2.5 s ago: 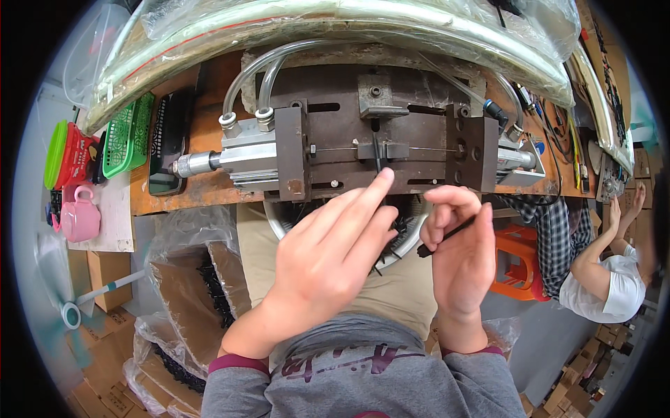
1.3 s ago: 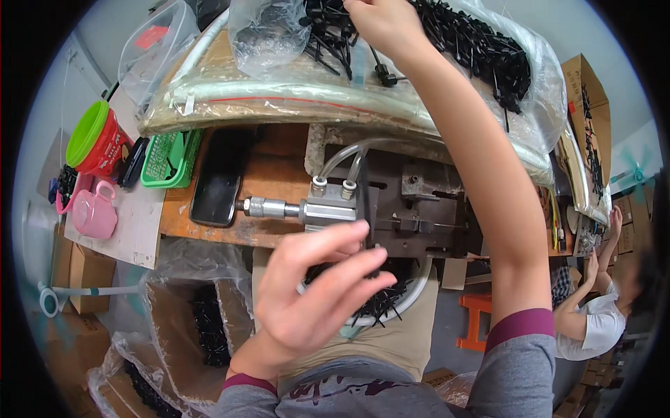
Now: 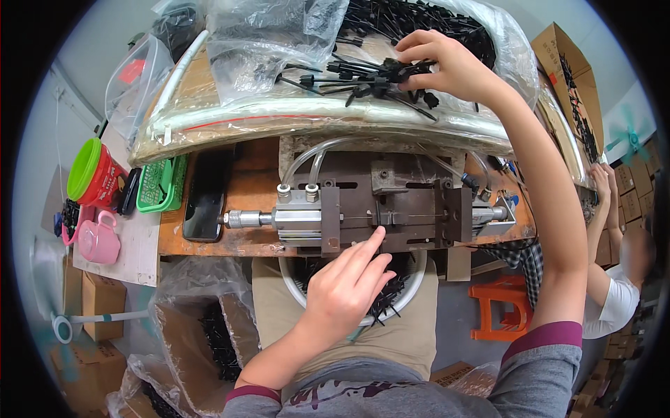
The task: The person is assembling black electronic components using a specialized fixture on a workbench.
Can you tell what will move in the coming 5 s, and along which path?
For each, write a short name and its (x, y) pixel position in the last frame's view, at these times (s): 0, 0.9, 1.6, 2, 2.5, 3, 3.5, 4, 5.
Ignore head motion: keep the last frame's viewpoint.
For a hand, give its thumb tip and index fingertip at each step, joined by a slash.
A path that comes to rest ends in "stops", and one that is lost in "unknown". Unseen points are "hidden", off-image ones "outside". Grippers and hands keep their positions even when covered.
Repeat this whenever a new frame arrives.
black plastic stem with round head: (378, 214) (382, 207) (384, 232) (387, 218) hidden hidden hidden hidden hidden
bunch of black plastic stems: (403, 71) (468, 55) (477, 208) (467, 244) (490, 244) (477, 258) (471, 250) (448, 255) (389, 212)
black plastic stem with round head: hidden hidden hidden hidden (404, 246) (390, 214) (386, 220) (390, 217) hidden
left hand: (388, 276)/(382, 260) (387, 263)/(384, 250) (391, 285)/(391, 262) (387, 266)/(390, 248) (400, 298)/(401, 271) (391, 269)/(390, 248) (392, 280)/(395, 261) (408, 281)/(413, 249) (387, 266)/(390, 252)
right hand: (406, 83)/(401, 60) (466, 26)/(454, 38) (474, 198)/(459, 203) (452, 254)/(445, 242) (461, 246)/(454, 240) (468, 248)/(455, 262) (497, 231)/(450, 234) (447, 266)/(443, 240) (361, 69)/(355, 61)

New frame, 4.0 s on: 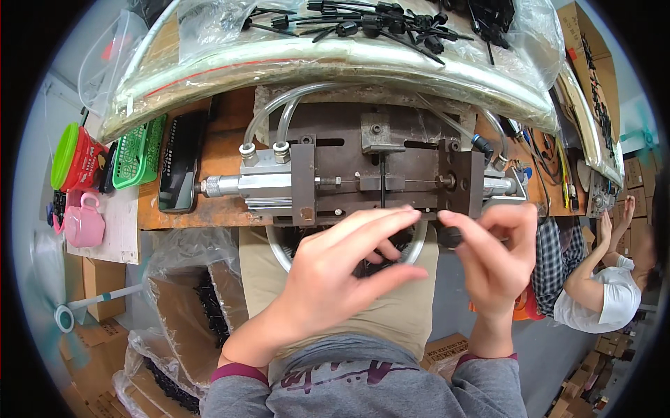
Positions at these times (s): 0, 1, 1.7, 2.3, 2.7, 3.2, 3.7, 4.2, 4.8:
bunch of black plastic stems: (452, 234) (384, 175) hidden hidden hidden hidden hidden hidden hidden
bunch of black plastic stems: hidden (333, 10) outside (406, 1) (419, 7) (532, 55) (493, 232) (433, 264) (464, 242)
black plastic stem with round head: hidden hidden hidden (358, 24) (330, 47) (382, 190) (382, 182) (381, 203) hidden
black plastic stem with round head: hidden hidden hidden hidden hidden hidden hidden (403, 215) (383, 186)
left hand: (402, 261)/(410, 224) (380, 240)/(383, 223) (386, 234)/(380, 184) (336, 27)/(342, 15) (340, 59)/(342, 52) (388, 234)/(380, 223) (382, 239)/(384, 219) (398, 267)/(406, 238) (390, 256)/(395, 231)
right hand: (451, 247)/(448, 216) (352, 11)/(346, 4) (393, 1)/outside (410, 11)/outside (414, 13)/outside (502, 45)/(497, 31) (471, 221)/(492, 200) (421, 268)/(419, 241) (439, 249)/(446, 225)

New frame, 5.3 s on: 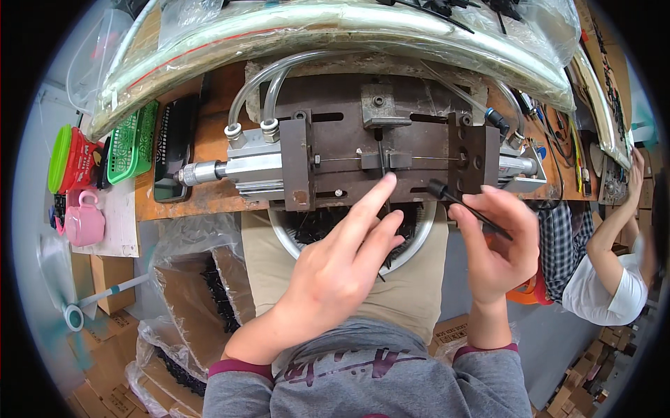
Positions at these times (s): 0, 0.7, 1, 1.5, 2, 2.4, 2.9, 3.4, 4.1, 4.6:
bunch of black plastic stems: (469, 210) (406, 190) (387, 159) (387, 155) hidden hidden hidden hidden hidden hidden
black plastic stem with round head: hidden hidden hidden (337, 4) (352, 3) outside (366, 159) (387, 154) (385, 165) (386, 173)
bunch of black plastic stems: hidden hidden outside outside outside outside outside (496, 96) (484, 201) (481, 203)
left hand: (391, 241)/(397, 217) (397, 254)/(404, 221) (386, 231)/(387, 212) (387, 222)/(386, 203) outside (297, 1)/outside (373, 237)/(376, 212) (386, 224)/(388, 202) (379, 235)/(387, 213) (414, 278)/(427, 244)
right hand: (454, 208)/(484, 186) (470, 128)/(483, 66) outside (413, 1)/outside (429, 4)/outside (428, 6)/outside outside (489, 78)/(474, 79) (479, 192)/(466, 193) (479, 192)/(466, 194)

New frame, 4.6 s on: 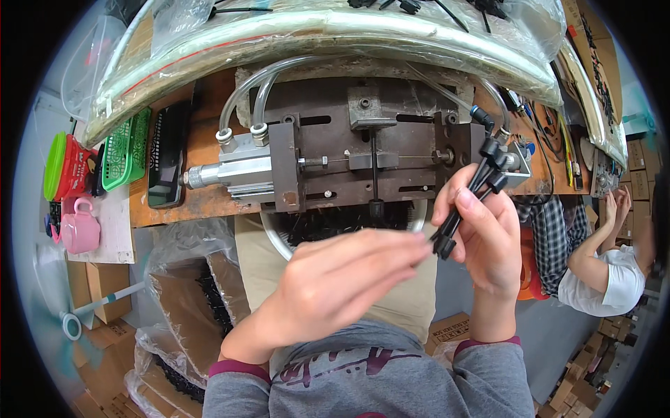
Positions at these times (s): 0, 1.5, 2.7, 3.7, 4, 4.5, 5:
bunch of black plastic stems: (469, 199) (509, 203) (481, 238) (464, 194) (407, 178) (375, 156) (370, 194)
left hand: (406, 275)/(416, 240) (377, 239)/(377, 218) (371, 225)/(377, 201) (375, 228)/(377, 203) (381, 124)/(391, 94) (425, 17)/(398, 4) (404, 5)/outside
right hand: (467, 189)/(454, 190) (473, 185)/(473, 163) (450, 200)/(459, 180) (422, 232)/(451, 199) (402, 232)/(408, 213) (388, 221)/(389, 209) (479, 6)/outside

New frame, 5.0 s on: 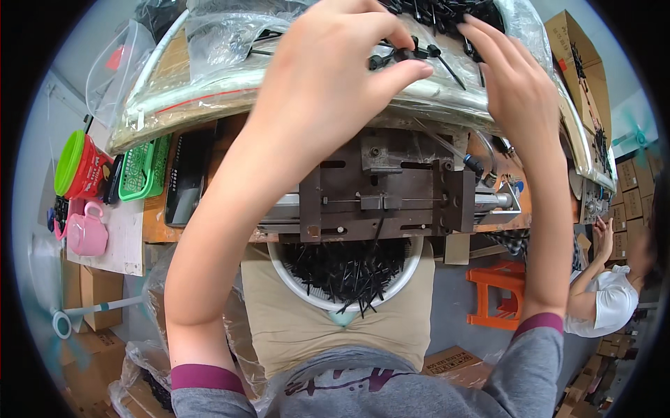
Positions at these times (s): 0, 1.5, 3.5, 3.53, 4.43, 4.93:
black plastic stem with round head: (396, 56) (382, 197) hidden hidden hidden hidden
bunch of black plastic stems: hidden (467, 46) (445, 246) (449, 247) (428, 269) (437, 270)
black plastic stem with round head: hidden hidden (390, 260) (383, 255) (379, 222) hidden
black plastic stem with round head: hidden hidden hidden hidden (419, 254) (381, 202)
left hand: (414, 73)/(402, 51) (390, 256)/(387, 231) (385, 315)/(384, 274) (381, 301)/(381, 267) (396, 303)/(417, 281) (375, 256)/(380, 238)
right hand: (474, 65)/(464, 36) (453, 20)/(462, 30) (429, 248)/(429, 242) (436, 243)/(435, 239) (422, 248)/(409, 259) (434, 243)/(426, 250)

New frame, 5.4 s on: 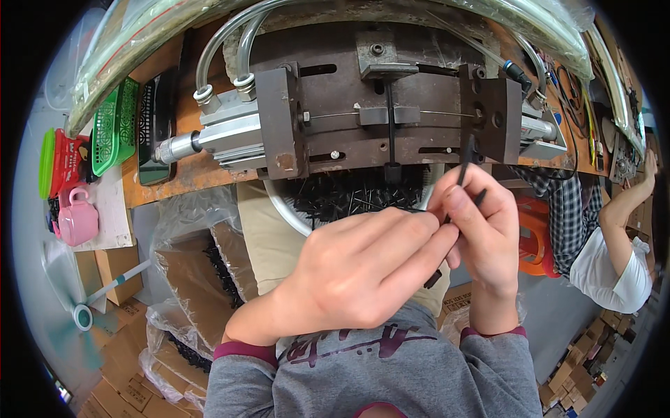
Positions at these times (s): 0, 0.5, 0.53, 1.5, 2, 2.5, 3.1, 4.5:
bunch of black plastic stems: (461, 209) (466, 231) (468, 230) (401, 121) (385, 114) (383, 157) hidden hidden
black plastic stem with round head: (461, 188) (391, 118) (390, 113) hidden hidden hidden hidden hidden
black plastic stem with round head: hidden hidden hidden hidden (447, 8) (418, 148) (393, 114) hidden
black plastic stem with round head: hidden hidden hidden hidden hidden hidden (347, 158) (392, 155)
left hand: (425, 253)/(452, 226) (387, 195)/(395, 172) (388, 192)/(395, 167) (392, 195)/(395, 172) (391, 195)/(398, 156) (382, 226)/(370, 182) (360, 241)/(344, 201) (389, 226)/(392, 199)
right hand: (449, 184)/(436, 195) (483, 174)/(451, 186) (483, 175)/(452, 187) outside (443, 80)/(452, 22) (408, 208)/(426, 175) (389, 180)/(402, 159) outside

